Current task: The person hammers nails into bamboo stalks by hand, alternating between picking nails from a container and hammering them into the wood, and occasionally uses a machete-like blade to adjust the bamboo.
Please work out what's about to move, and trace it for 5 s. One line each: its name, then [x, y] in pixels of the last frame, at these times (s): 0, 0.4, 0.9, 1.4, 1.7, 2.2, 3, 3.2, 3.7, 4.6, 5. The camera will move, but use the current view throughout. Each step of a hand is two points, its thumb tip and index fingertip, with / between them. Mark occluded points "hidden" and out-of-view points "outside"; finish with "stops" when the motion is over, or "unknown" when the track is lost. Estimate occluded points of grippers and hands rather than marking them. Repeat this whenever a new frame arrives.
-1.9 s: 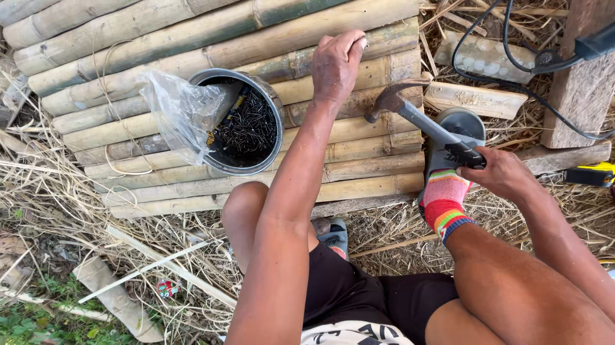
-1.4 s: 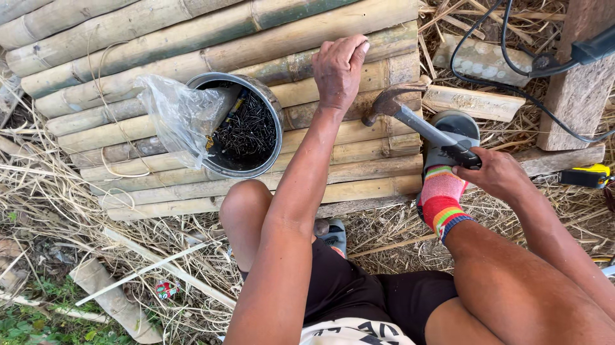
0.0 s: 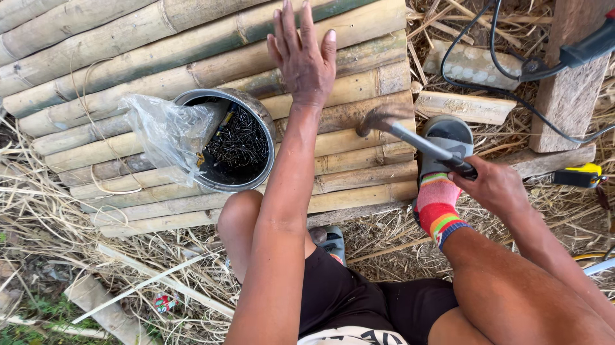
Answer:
claw hammer with grey and black handle: [419, 143] [411, 156] [453, 98] [449, 106] [452, 104] [455, 121] [469, 90] [425, 100] [435, 105] [428, 140] [427, 129]
left hand: [330, 34]/[307, 6] [331, 30]/[303, 1] [331, 29]/[300, 2] [327, 31]/[293, 5] [326, 36]/[296, 10] [320, 35]/[294, 11] [323, 34]/[299, 10] [323, 32]/[298, 8] [313, 108]/[310, 97] [325, 91]/[323, 84] [355, 48]/[349, 45]
right hand: [448, 179]/[460, 170] [453, 180]/[462, 170] [490, 115]/[507, 113] [483, 124]/[495, 116] [481, 120]/[496, 117] [450, 136]/[461, 136] [455, 130]/[471, 131] [443, 133]/[456, 129] [444, 159]/[460, 160] [441, 181]/[455, 184] [445, 183]/[460, 179]

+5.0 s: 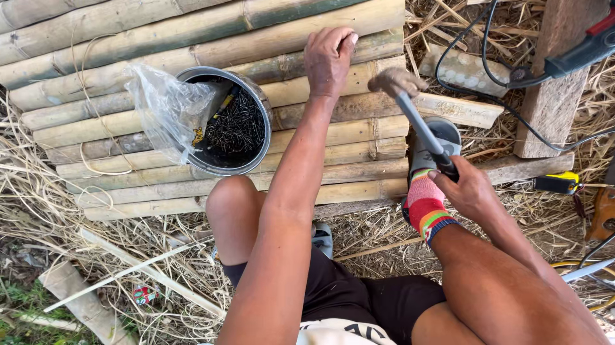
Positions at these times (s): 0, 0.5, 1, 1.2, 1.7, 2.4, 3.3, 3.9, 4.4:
claw hammer with grey and black handle: [418, 125] [409, 76] [407, 82] [464, 47] [540, 36] [450, 67] [559, 47] [424, 65] [419, 73]
left hand: [356, 39]/[350, 36] [357, 45]/[352, 40] [356, 46]/[353, 43] [347, 56]/[335, 40] [324, 78]/[306, 54] [340, 93]/[307, 56] [341, 90]/[309, 51] [340, 90]/[308, 47] [341, 92]/[316, 49]
right hand: [432, 176]/[446, 175] [428, 132]/[445, 118] [423, 131]/[442, 122] [449, 124]/[469, 112] [472, 116]/[490, 113] [446, 123]/[471, 116] [467, 116]/[481, 109] [438, 121]/[454, 115] [433, 131]/[451, 128]

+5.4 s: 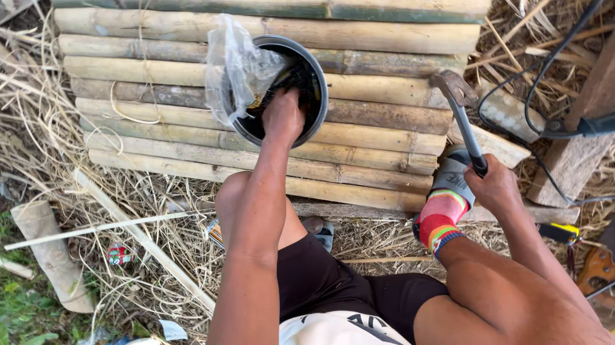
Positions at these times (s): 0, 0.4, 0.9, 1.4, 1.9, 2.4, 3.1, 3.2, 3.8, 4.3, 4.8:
claw hammer with grey and black handle: [465, 127] [465, 132] [465, 130] [459, 132] [459, 128] [484, 121] [485, 114] [491, 137] [483, 103] [481, 88] [488, 72]
left hand: [303, 106]/[297, 98] [306, 95]/[297, 98] [440, 27]/[431, 36] [435, 19]/[422, 27] [439, 28]/[424, 32] outside outside outside outside outside outside
right hand: [467, 170]/[477, 168] [469, 175]/[477, 172] [467, 175]/[474, 172] [464, 172]/[471, 172] [466, 168]/[473, 171] [478, 152]/[491, 159] [495, 133]/[509, 132] [499, 132]/[510, 133] [493, 138]/[502, 139] [492, 115]/[505, 117] [492, 111]/[507, 120]

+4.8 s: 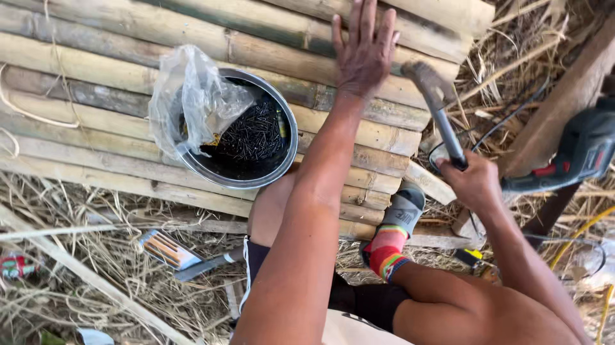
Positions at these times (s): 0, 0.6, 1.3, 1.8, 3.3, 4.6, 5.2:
claw hammer with grey and black handle: [444, 125] [419, 140] [421, 150] [422, 154] [454, 120] [496, 111] [588, 208]
left hand: [397, 37]/[388, 9] [391, 36]/[381, 7] [264, 141]/[256, 131] [256, 130]/[249, 132] [403, 68]/[406, 46] [364, 19]/outside [364, 15]/outside
right hand: [443, 163]/[454, 171] [419, 182]/[429, 186] [424, 188]/[431, 192] [428, 189]/[434, 192] [466, 168]/[482, 157] [479, 169]/[490, 168] [525, 185]/[518, 181]

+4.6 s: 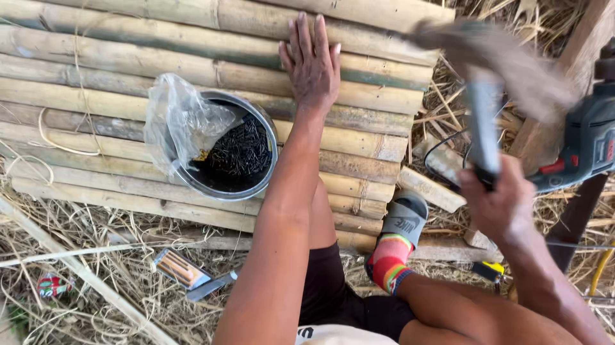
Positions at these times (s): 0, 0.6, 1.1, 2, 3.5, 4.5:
claw hammer with grey and black handle: [483, 120] [583, 211] [608, 196] [577, 118] [385, 193] [385, 193]
left hand: [339, 46]/[318, 16] [339, 42]/[319, 13] [342, 40]/[324, 11] [348, 47]/[329, 22] [378, 35]/[362, 1] [376, 112]/[358, 82]
right hand: [462, 177]/[474, 174] [496, 187]/[492, 184] [547, 182]/[531, 179] [506, 184]/[513, 173] [429, 46]/[420, 52] [419, 122]/[447, 103]

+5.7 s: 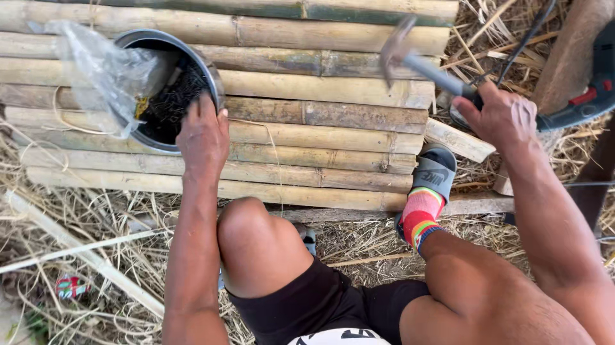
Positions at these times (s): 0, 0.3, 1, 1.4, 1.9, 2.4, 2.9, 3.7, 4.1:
claw hammer with grey and black handle: [434, 74] [503, 60] [464, 64] [452, 56] [480, 70] [456, 130] [444, 131] stops
round metal can of nails with plastic bag: [163, 92] [157, 72] [157, 72] [157, 72] [157, 72] [157, 72] [171, 88] [242, 94] [242, 94]
left hand: [230, 112]/[215, 100] [304, 108]/[295, 75] [369, 51]/[342, 10] [367, 41]/[342, 3] [361, 42]/[337, 1] [277, 81]/[255, 55] [235, 104]/[227, 99] [249, 112]/[255, 104] [256, 102]/[255, 94]
right hand: [459, 106]/[485, 108] [483, 101]/[495, 122] [466, 104]/[485, 110] [467, 94]/[481, 94] [465, 102]/[476, 112] [440, 171]/[446, 176] [429, 174]/[434, 180] stops

